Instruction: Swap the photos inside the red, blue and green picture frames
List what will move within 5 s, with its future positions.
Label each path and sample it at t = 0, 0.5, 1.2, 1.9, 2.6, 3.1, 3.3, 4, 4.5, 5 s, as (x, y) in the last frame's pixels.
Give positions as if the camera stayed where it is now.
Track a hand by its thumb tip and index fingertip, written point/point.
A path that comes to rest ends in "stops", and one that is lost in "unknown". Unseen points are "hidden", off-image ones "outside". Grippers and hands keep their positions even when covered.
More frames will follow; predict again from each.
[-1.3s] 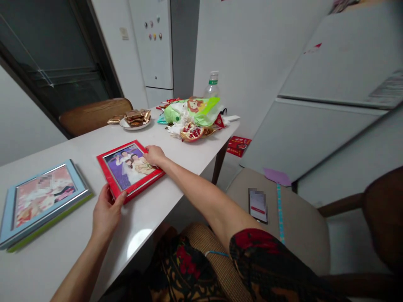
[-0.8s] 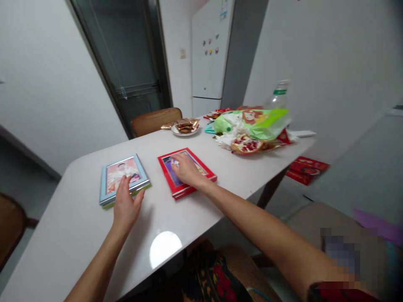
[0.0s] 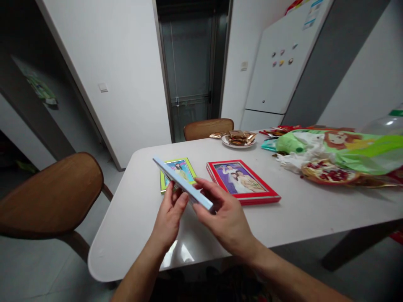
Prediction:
light blue picture frame: (183, 183) (194, 225) (193, 224) (192, 224) (191, 223) (190, 224) (192, 224) (189, 223) (194, 225) (195, 227)
blue frame's brown backing board: hidden (193, 225) (191, 222) (190, 222) (189, 222) (189, 222) (191, 222) (188, 221) (146, 225) (131, 245)
left hand: (184, 193)/(180, 181) (171, 224)/(168, 208) (172, 231)/(162, 210) (171, 230)/(163, 211) (170, 234)/(162, 212) (170, 233)/(162, 212) (170, 233)/(161, 213) (170, 231)/(162, 212) (133, 225)/(133, 227) (123, 241)/(118, 226)
right hand: (196, 205)/(193, 179) (179, 279)/(163, 267) (207, 216)/(201, 212) (174, 227)/(174, 227) (178, 220)/(176, 217) (188, 237)/(184, 230) (182, 204)/(180, 203) (192, 224)/(189, 213) (198, 212)/(199, 200) (212, 215)/(206, 208)

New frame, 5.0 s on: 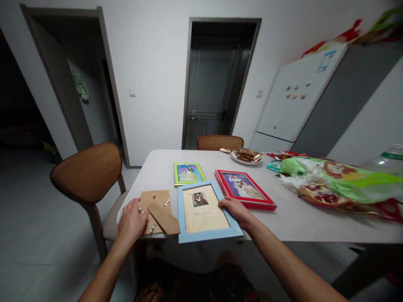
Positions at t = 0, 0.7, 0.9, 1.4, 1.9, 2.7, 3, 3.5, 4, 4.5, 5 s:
blue frame's brown backing board: (156, 211) (148, 209) (148, 209) (148, 209) (148, 209) (148, 209) (152, 208) (159, 204) (202, 212) stops
pink photo with cream back: (204, 209) (171, 208) (171, 211) (171, 205) (198, 203) (201, 212) (204, 211) (204, 211) hidden hidden hidden
left hand: (148, 209)/(145, 199) (160, 212)/(158, 200) (158, 221)/(154, 211) (174, 225)/(177, 205) (179, 204)/(175, 194) (199, 233)/(199, 223) (164, 235)/(160, 214) (150, 229)/(152, 215) (196, 232)/(197, 222) (198, 244)/(198, 232) (199, 243)/(197, 230)
right hand: (219, 205)/(214, 201) (219, 208)/(217, 205) (217, 209)/(217, 205) (184, 202)/(185, 187) (208, 202)/(203, 191) (212, 205)/(210, 201) (182, 211)/(182, 205) (171, 218)/(169, 210) (217, 224)/(213, 215) (216, 225)/(212, 217) (213, 207)/(211, 208)

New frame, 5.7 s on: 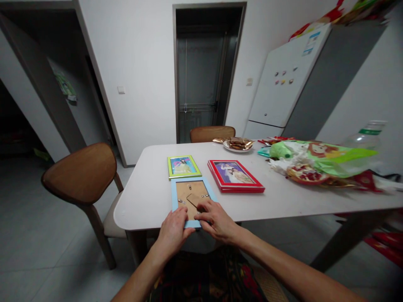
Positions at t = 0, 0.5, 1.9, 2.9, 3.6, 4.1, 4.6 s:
light blue picture frame: (194, 200) (193, 202) (194, 205) (233, 164) (235, 173) stops
green picture frame: (183, 166) (183, 166) (183, 166) (183, 166) (184, 167) (187, 201) (178, 197)
pink photo with cream back: hidden hidden hidden (232, 163) (234, 171) stops
blue photo of woman in gown: (183, 166) (183, 166) (183, 166) (183, 166) (184, 166) (187, 199) hidden
left hand: (192, 229)/(190, 213) (191, 231)/(190, 213) (189, 237)/(188, 218) (220, 178)/(216, 171) (196, 186)/(190, 177) (188, 222)/(191, 218) (173, 208)/(156, 195)
right hand: (202, 222)/(194, 221) (184, 203)/(181, 205) (186, 178)/(189, 182) (242, 163)/(239, 164) (222, 169)/(218, 165) (209, 196)/(206, 187) (186, 203)/(185, 191)

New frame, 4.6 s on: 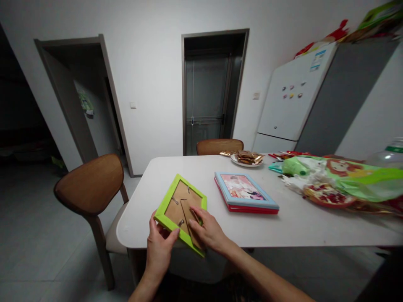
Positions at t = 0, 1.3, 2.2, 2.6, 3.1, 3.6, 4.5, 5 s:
green picture frame: (183, 213) (191, 218) (191, 217) (192, 218) (190, 220) (189, 216) (191, 214) (198, 214)
green frame's brown backing board: (184, 211) (190, 216) (189, 215) (189, 217) (187, 218) (187, 214) (147, 215) (147, 218)
left hand: (177, 225)/(160, 210) (183, 247)/(182, 234) (182, 247)/(182, 232) (182, 250)/(182, 232) (183, 251)/(182, 231) (183, 246)/(183, 232) (137, 220)/(135, 212) (150, 220)/(148, 209)
right hand: (191, 221)/(190, 207) (177, 216)/(177, 217) (204, 207)/(201, 210) (190, 200)/(190, 200) (185, 199)/(184, 199) (192, 221)/(194, 216) (205, 210)/(207, 202) (213, 209)/(211, 197)

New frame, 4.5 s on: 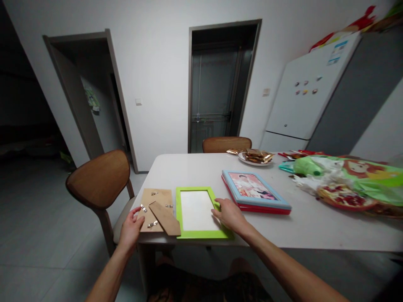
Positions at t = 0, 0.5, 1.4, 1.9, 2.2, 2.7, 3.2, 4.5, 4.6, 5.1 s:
green picture frame: (200, 211) (207, 211) (209, 215) stops
blue photo of woman in gown: hidden hidden (176, 212) (179, 213) (180, 212) (179, 195) (213, 209) (205, 214) stops
left hand: (145, 215)/(143, 207) (158, 216)/(156, 205) (160, 223)/(158, 213) (164, 226)/(161, 218) (176, 230)/(176, 215) (175, 209)/(177, 196) (188, 217)/(185, 204) (185, 242)/(187, 224) (168, 243)/(168, 222) (150, 235)/(151, 220)
right hand: (214, 208)/(215, 200) (223, 207)/(219, 195) (226, 212)/(226, 203) (221, 211)/(220, 202) (199, 210)/(197, 199) (190, 196)/(191, 189) (222, 201)/(215, 196) (216, 205)/(212, 200) (206, 206)/(203, 199) (166, 226)/(163, 212)

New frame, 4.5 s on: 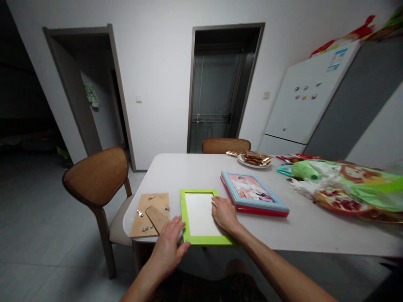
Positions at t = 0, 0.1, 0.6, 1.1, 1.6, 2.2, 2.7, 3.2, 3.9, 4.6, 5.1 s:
green picture frame: (204, 216) (204, 216) (204, 216) (204, 216) (206, 213) (205, 214) (204, 214) (203, 214) (201, 217) (201, 218) (205, 198)
green frame's brown backing board: (152, 215) (153, 214) (156, 211) (207, 215) (210, 212) (207, 213) (205, 214) (204, 214) (199, 216) (200, 215) (219, 192)
left hand: (183, 243)/(185, 224) (166, 243)/(166, 222) (148, 234)/(149, 219) (200, 236)/(199, 226) (205, 245)/(202, 231) (201, 244)/(199, 227) (199, 244)/(197, 225) (198, 244)/(198, 225) (197, 248)/(197, 229) (199, 254)/(195, 228) (203, 226)/(206, 218)
right hand: (214, 206)/(211, 200) (204, 206)/(201, 200) (165, 226)/(161, 212) (220, 226)/(213, 218) (219, 214)/(214, 211) (216, 205)/(214, 209) (209, 223)/(204, 222) (202, 228)/(198, 230) (194, 204)/(192, 205) (194, 193)/(196, 193) (225, 193)/(223, 192)

